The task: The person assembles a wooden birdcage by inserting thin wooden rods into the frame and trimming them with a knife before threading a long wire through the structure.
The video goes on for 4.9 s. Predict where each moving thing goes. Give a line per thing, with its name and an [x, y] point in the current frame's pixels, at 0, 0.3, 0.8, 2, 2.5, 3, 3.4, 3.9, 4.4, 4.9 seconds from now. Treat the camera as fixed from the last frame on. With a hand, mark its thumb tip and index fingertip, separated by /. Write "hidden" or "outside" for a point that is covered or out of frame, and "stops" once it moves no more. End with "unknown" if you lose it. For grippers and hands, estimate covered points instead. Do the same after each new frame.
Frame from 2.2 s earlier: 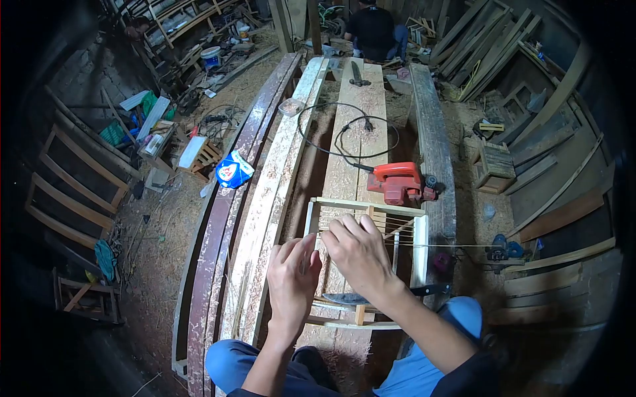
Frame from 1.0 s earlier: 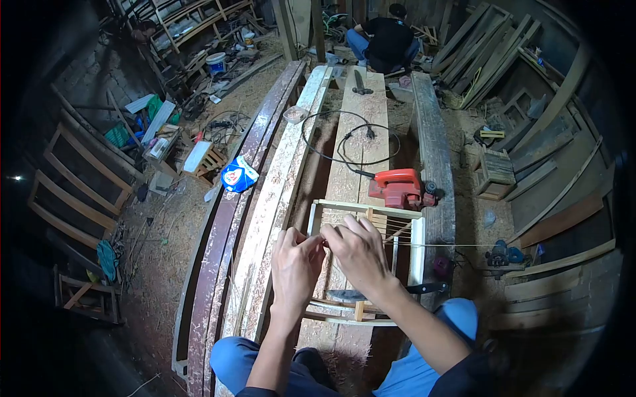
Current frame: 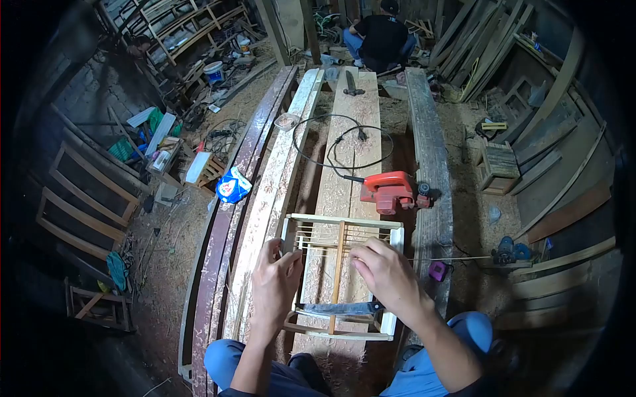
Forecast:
long thin wooden rod: [394, 257] [390, 257] [387, 256] [384, 260] [383, 258] [371, 259] stops
left hand: [296, 258]/[295, 249] [296, 259]/[297, 251] [292, 263]/[298, 252] [290, 260]/[294, 250] [294, 265]/[298, 252] [290, 264]/[273, 233] [290, 266]/[272, 239] stops
right hand: [356, 261]/[355, 252] [351, 260]/[354, 255] [350, 259]/[352, 254] [351, 260]/[351, 254] [350, 261]/[353, 257] [310, 261]/[311, 255] [300, 256]/[301, 256] stops

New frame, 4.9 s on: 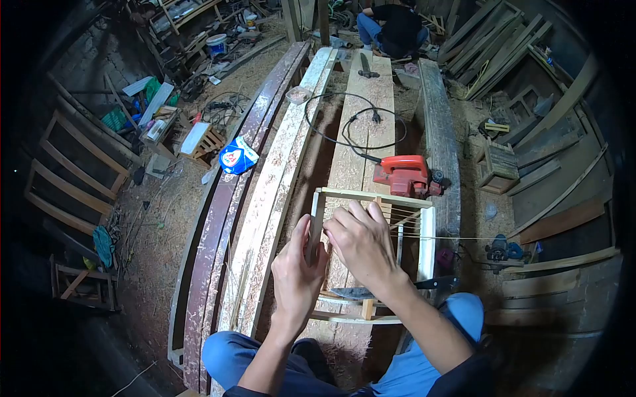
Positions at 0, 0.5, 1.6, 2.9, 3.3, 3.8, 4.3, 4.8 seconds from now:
left hand: [323, 247]/[306, 214] [320, 246]/[306, 214] [321, 243]/[306, 219] [320, 248]/[306, 219] [323, 245]/[321, 214] [342, 233]/[344, 225] [340, 236]/[341, 229] [342, 235]/[342, 229]
right hand: [335, 229]/[334, 230] [330, 230]/[330, 232] [335, 235]/[334, 233] [337, 235]/[337, 231] [412, 244]/[413, 232] [417, 241]/[418, 234] stops

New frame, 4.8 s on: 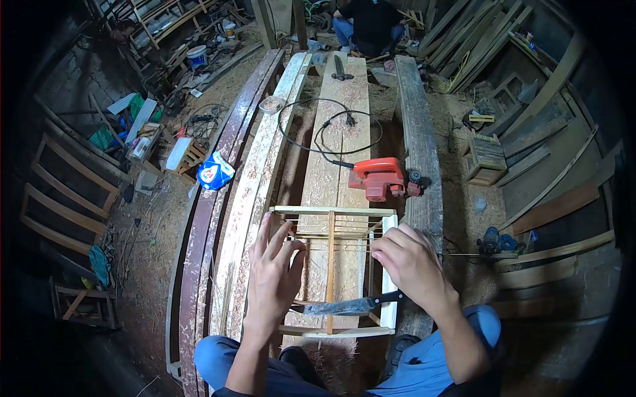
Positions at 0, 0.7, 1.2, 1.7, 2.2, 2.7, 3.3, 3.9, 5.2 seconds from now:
long thin wooden rod: [383, 252] [388, 253] [386, 251] [386, 252] [389, 253] [390, 255] [436, 279] [393, 251] [432, 228]
left hand: [299, 251]/[299, 246] [307, 249]/[305, 238] [349, 260]/[349, 245] [371, 266]/[374, 245] [380, 254]/[378, 249] [382, 257]/[379, 251] [382, 258]/[379, 251] [374, 263]/[383, 252] [376, 259]/[379, 243]
right hand: [377, 252]/[379, 249] [396, 252]/[398, 247] [397, 253]/[398, 246] [395, 253]/[396, 247] [394, 253]/[400, 250] [393, 256]/[399, 252] [391, 259]/[398, 255] [400, 248]/[397, 245] [438, 231]/[439, 203]

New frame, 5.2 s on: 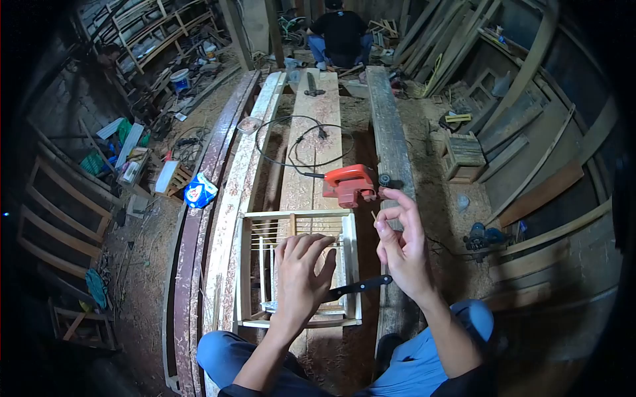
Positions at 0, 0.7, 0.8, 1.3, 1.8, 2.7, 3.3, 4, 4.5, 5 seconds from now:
long thin wooden rod: [376, 218] [307, 258] [294, 259] [287, 261] [293, 264] [296, 265] [295, 265] [295, 265] [318, 268] [230, 285]
left hand: [331, 253]/[331, 237] [253, 263]/[252, 256] [252, 267]/[249, 258] [252, 267]/[250, 259] [247, 269]/[248, 260] [251, 271]/[253, 263] [253, 274]/[258, 260] [270, 277]/[262, 258] [244, 266]/[223, 230] [203, 327]/[193, 314]
right hand: [382, 221]/[381, 195] [287, 264]/[284, 256] [295, 262]/[296, 255] [330, 258]/[317, 253] [336, 254]/[329, 249] [332, 261]/[327, 250] [332, 260]/[328, 252] [333, 261]/[330, 256] [332, 280]/[323, 265] [286, 336]/[274, 324]

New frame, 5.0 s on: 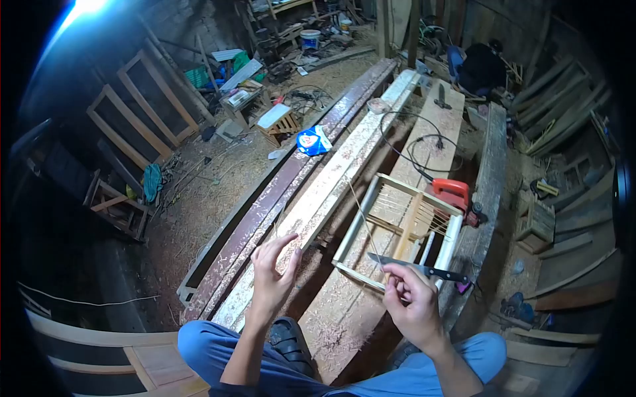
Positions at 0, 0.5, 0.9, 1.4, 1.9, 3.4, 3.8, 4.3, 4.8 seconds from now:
wooden birdcage frame: [402, 238] [402, 238] [402, 238] [402, 238] [402, 238] [384, 242] [388, 243] [397, 248] [397, 250]
long thin wooden rod: [364, 220] [291, 243] [287, 226] [289, 230] [284, 225] hidden hidden hidden hidden
thin wooden rod: hidden hidden hidden hidden [273, 235] [442, 238] stops
left hand: [298, 250]/[294, 235] [265, 232]/[264, 226] [269, 252]/[266, 246] [273, 251]/[270, 245] [275, 246]/[272, 239] [435, 236]/[428, 227] [437, 243]/[434, 236] stops
right hand: [388, 284]/[384, 269] [293, 259]/[294, 248] [294, 245]/[294, 240] [293, 246]/[295, 237] [289, 241]/[293, 231] [455, 248]/[452, 235] [457, 252]/[457, 240] [451, 255]/[458, 244] [451, 258]/[456, 245]

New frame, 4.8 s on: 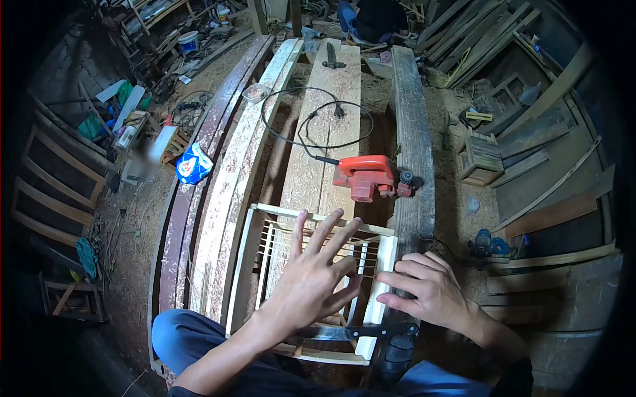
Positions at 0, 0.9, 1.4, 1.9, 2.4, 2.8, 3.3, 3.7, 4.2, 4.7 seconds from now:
left hand: [353, 280]/[345, 272] [363, 278]/[346, 272] [359, 277]/[349, 267] [359, 276]/[350, 267] [360, 277]/[350, 268] [359, 279]/[349, 269] [360, 277]/[349, 270] [364, 282]/[365, 268] [365, 281]/[359, 271] [360, 280]/[356, 271]

